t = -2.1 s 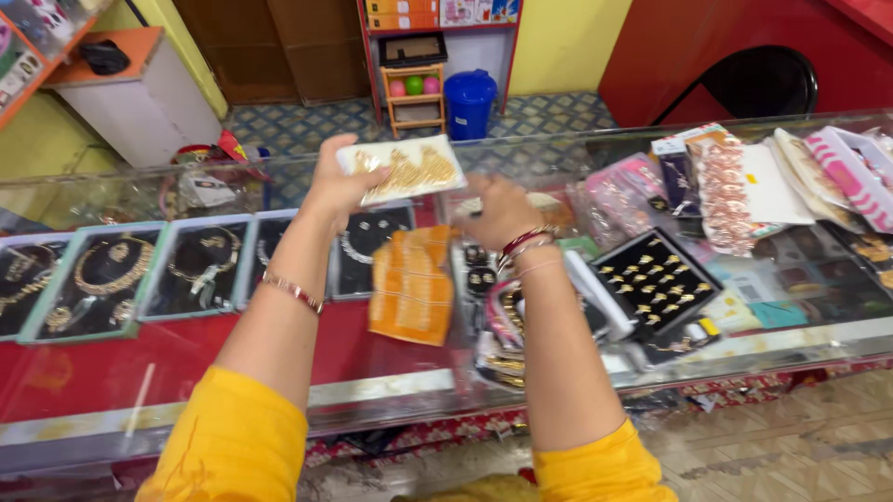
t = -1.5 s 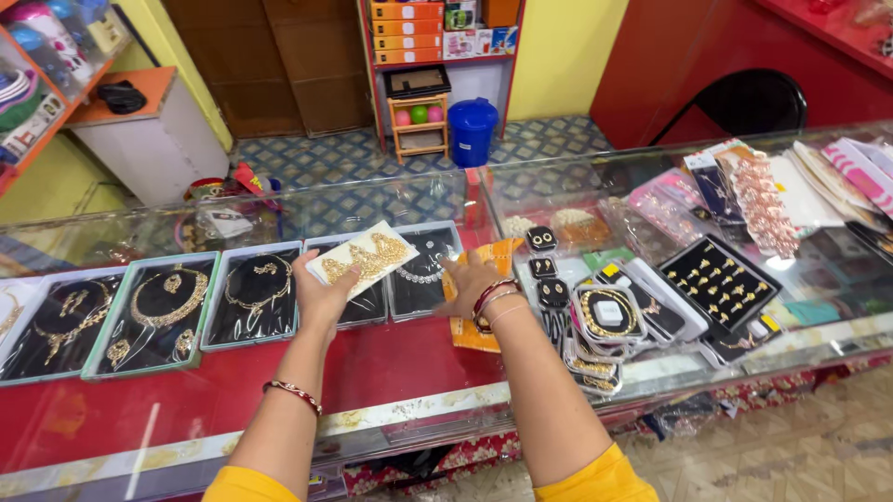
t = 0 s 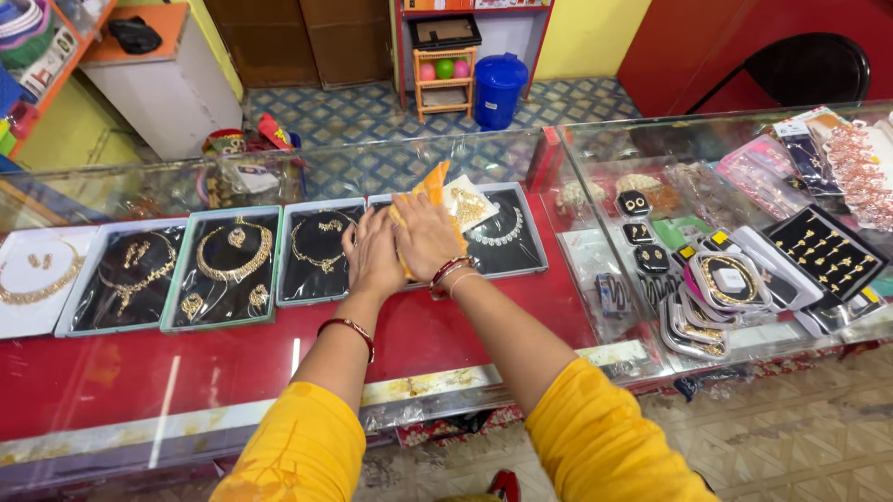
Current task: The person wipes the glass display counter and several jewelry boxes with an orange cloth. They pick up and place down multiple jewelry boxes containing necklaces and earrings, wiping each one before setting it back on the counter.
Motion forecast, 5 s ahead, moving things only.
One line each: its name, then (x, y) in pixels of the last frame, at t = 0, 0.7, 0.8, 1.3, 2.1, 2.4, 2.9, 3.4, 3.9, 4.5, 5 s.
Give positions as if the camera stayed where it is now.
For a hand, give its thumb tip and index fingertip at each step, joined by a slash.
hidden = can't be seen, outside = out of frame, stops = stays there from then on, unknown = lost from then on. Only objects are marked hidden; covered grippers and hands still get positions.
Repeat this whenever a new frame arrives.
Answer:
orange cloth: (421, 209) (417, 218) (419, 214) (432, 212) (425, 207) (466, 194) (456, 195) (479, 193) (501, 212) (529, 227) (473, 220)
white card of gold earrings: (453, 212) (443, 207) (449, 209) (455, 207) (454, 208) (424, 224) (415, 224) (427, 222) (438, 217) (444, 233) (434, 247)
left hand: (399, 252)/(394, 209) (402, 260)/(387, 206) (409, 263)/(393, 205) (394, 261)/(391, 220) (396, 261)/(386, 213) (422, 260)/(386, 203) (421, 257)/(387, 202) (431, 255)/(393, 205) (430, 254)/(395, 202) (402, 236)/(408, 200) (404, 266)/(406, 218)
right hand: (398, 226)/(402, 196) (406, 247)/(392, 232) (415, 250)/(398, 240) (388, 220)/(405, 192) (395, 224)/(403, 195) (428, 203)/(439, 179) (419, 212)/(429, 185) (455, 208)/(468, 180) (476, 227)/(490, 197) (518, 236)/(515, 217) (476, 211)/(479, 186)

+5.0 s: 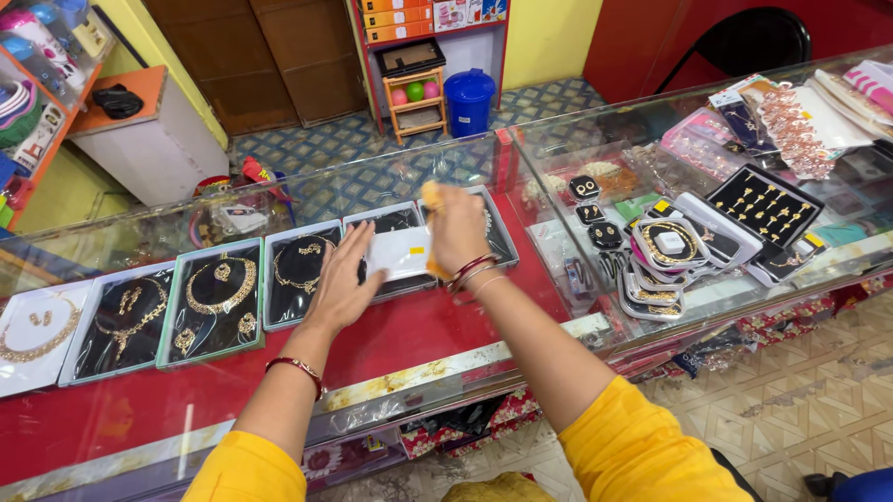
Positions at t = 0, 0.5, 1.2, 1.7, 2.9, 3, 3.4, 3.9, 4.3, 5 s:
orange cloth: (435, 223) (420, 228) (436, 216) (406, 231) (398, 229) (399, 228) (442, 216) (422, 216) (444, 211) (493, 207)
white card of gold earrings: (402, 252) (395, 245) (394, 242) (435, 227) (429, 226) (431, 226) (389, 239) (382, 243) (397, 237) (419, 234)
left hand: (376, 274)/(372, 229) (392, 271)/(369, 233) (401, 267)/(375, 230) (385, 272)/(372, 244) (374, 271)/(365, 242) (374, 274)/(365, 241) (393, 267)/(370, 234) (392, 267)/(368, 229) (397, 262)/(370, 226) (403, 268)/(376, 231)
right hand: (438, 214)/(437, 191) (398, 242)/(399, 214) (409, 232)/(410, 204) (376, 248)/(377, 220) (364, 250)/(368, 219) (364, 251)/(366, 221) (397, 232)/(404, 202) (389, 230)/(391, 206) (415, 223)/(423, 199) (472, 222)/(474, 200)

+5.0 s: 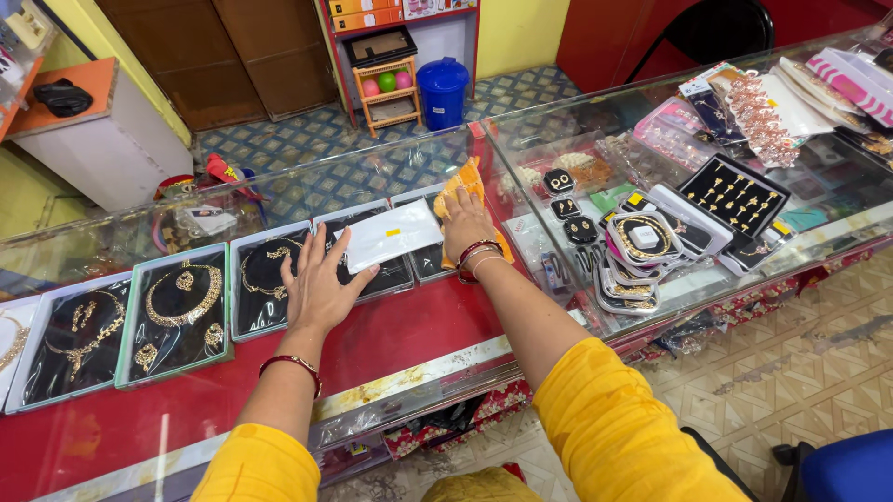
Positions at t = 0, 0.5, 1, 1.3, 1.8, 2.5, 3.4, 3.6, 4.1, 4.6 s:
orange cloth: (467, 202) (467, 198) (429, 204) (394, 233) (406, 230) (392, 234) (426, 235) (462, 211) (432, 208) (431, 191)
white card of gold earrings: (392, 234) (406, 226) (398, 247) (419, 228) (402, 232) (415, 225) (382, 216) (405, 218) (414, 233) (416, 243)
left hand: (376, 269)/(347, 232) (373, 228)/(358, 219) (371, 232)/(373, 241) (353, 229)/(361, 235) (356, 230)/(363, 237) (347, 230)/(354, 231) (377, 240)/(357, 216) (385, 252)/(392, 225) (431, 267)/(402, 225) (438, 267)/(392, 213)
right hand: (447, 218)/(448, 196) (460, 182)/(461, 163) (404, 216)/(406, 192) (371, 250)/(363, 220) (377, 237)/(375, 211) (367, 252)/(358, 224) (432, 260)/(410, 244) (470, 201)/(460, 181) (421, 225)/(409, 197) (404, 214)/(399, 193)

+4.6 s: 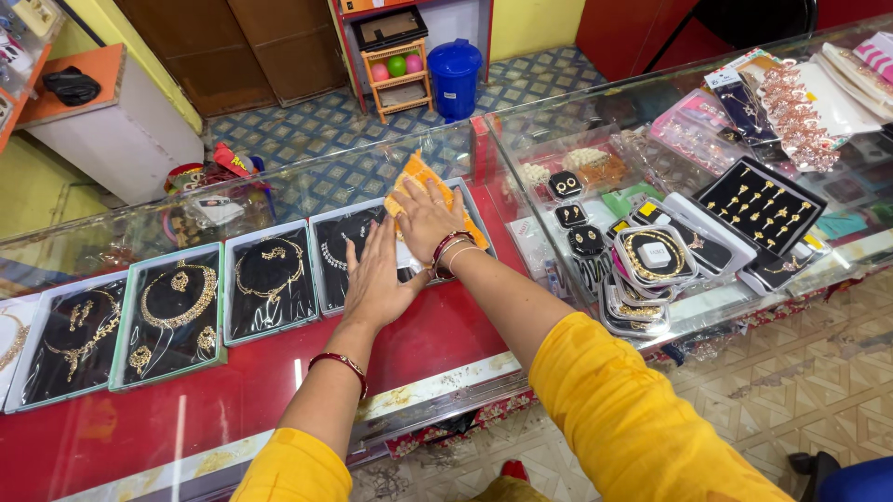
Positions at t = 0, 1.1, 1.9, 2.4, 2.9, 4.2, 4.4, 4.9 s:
orange cloth: (426, 195) (529, 202) (530, 212) stops
white card of gold earrings: (412, 248) (420, 234) (305, 274) (152, 334) (43, 471) outside outside outside
left hand: (434, 275)/(387, 216) (424, 281)/(397, 221) (261, 295)/(293, 268) (124, 355)/(96, 333) (29, 481)/outside outside outside outside
right hand: (401, 216)/(396, 193) (488, 193)/(487, 183) (331, 265)/(337, 240) (177, 310)/(191, 292) (71, 461)/(84, 405) outside outside outside

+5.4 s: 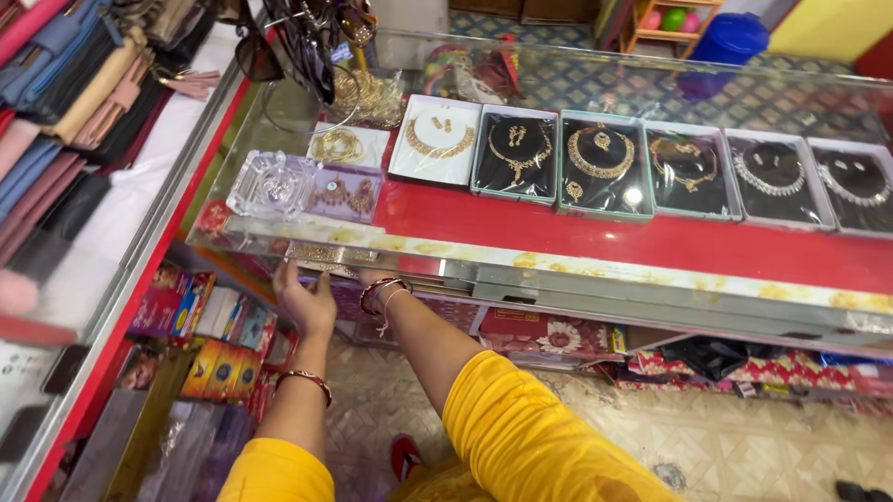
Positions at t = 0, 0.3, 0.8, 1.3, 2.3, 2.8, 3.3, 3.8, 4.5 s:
left hand: (326, 270)/(292, 246) (343, 275)/(328, 242) (341, 275)/(336, 247) (346, 275)/(339, 244) (344, 274)/(329, 237) (356, 282)/(341, 256) (411, 305)/(404, 320) (631, 294)/(611, 304) outside
right hand: (339, 255)/(358, 239) (338, 250)/(352, 242) (338, 244)/(358, 241) (349, 253)/(375, 237) (346, 257)/(361, 262) (345, 274)/(346, 261) (400, 320)/(409, 317) (648, 315)/(647, 319) outside

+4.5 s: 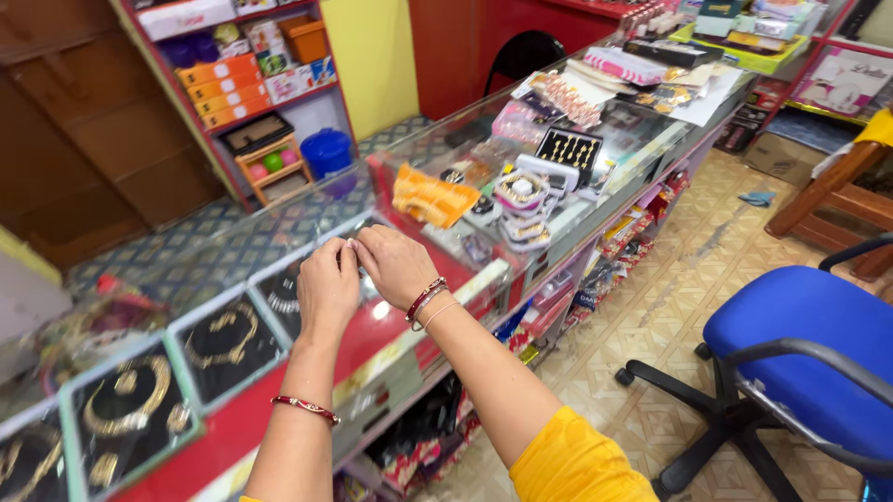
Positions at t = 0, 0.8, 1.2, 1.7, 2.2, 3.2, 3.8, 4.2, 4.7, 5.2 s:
orange cloth: (433, 197) (433, 197) (433, 197) (433, 197) (433, 197) (433, 197) (433, 197) (433, 197) (427, 194) (333, 235)
cream card of gold and green earrings: hidden hidden hidden hidden (599, 88) (569, 80) (525, 67) (436, 97) (339, 232) (340, 240)
left hand: (349, 242)/(352, 252) (522, 123)/(518, 108) (561, 108)/(552, 89) (584, 84)/(572, 77) (610, 73)/(596, 81) (572, 64)/(568, 73) (530, 39)/(515, 39) (439, 91)/(426, 79) (322, 225)/(310, 228) (290, 256)/(281, 255)
right hand: (357, 246)/(365, 248) (537, 106)/(536, 99) (583, 125)/(575, 95) (616, 92)/(617, 66) (630, 72)/(643, 57) (587, 88)/(583, 82) (543, 74)/(550, 42) (452, 98)/(459, 77) (395, 222)/(375, 199) (314, 247)/(299, 235)

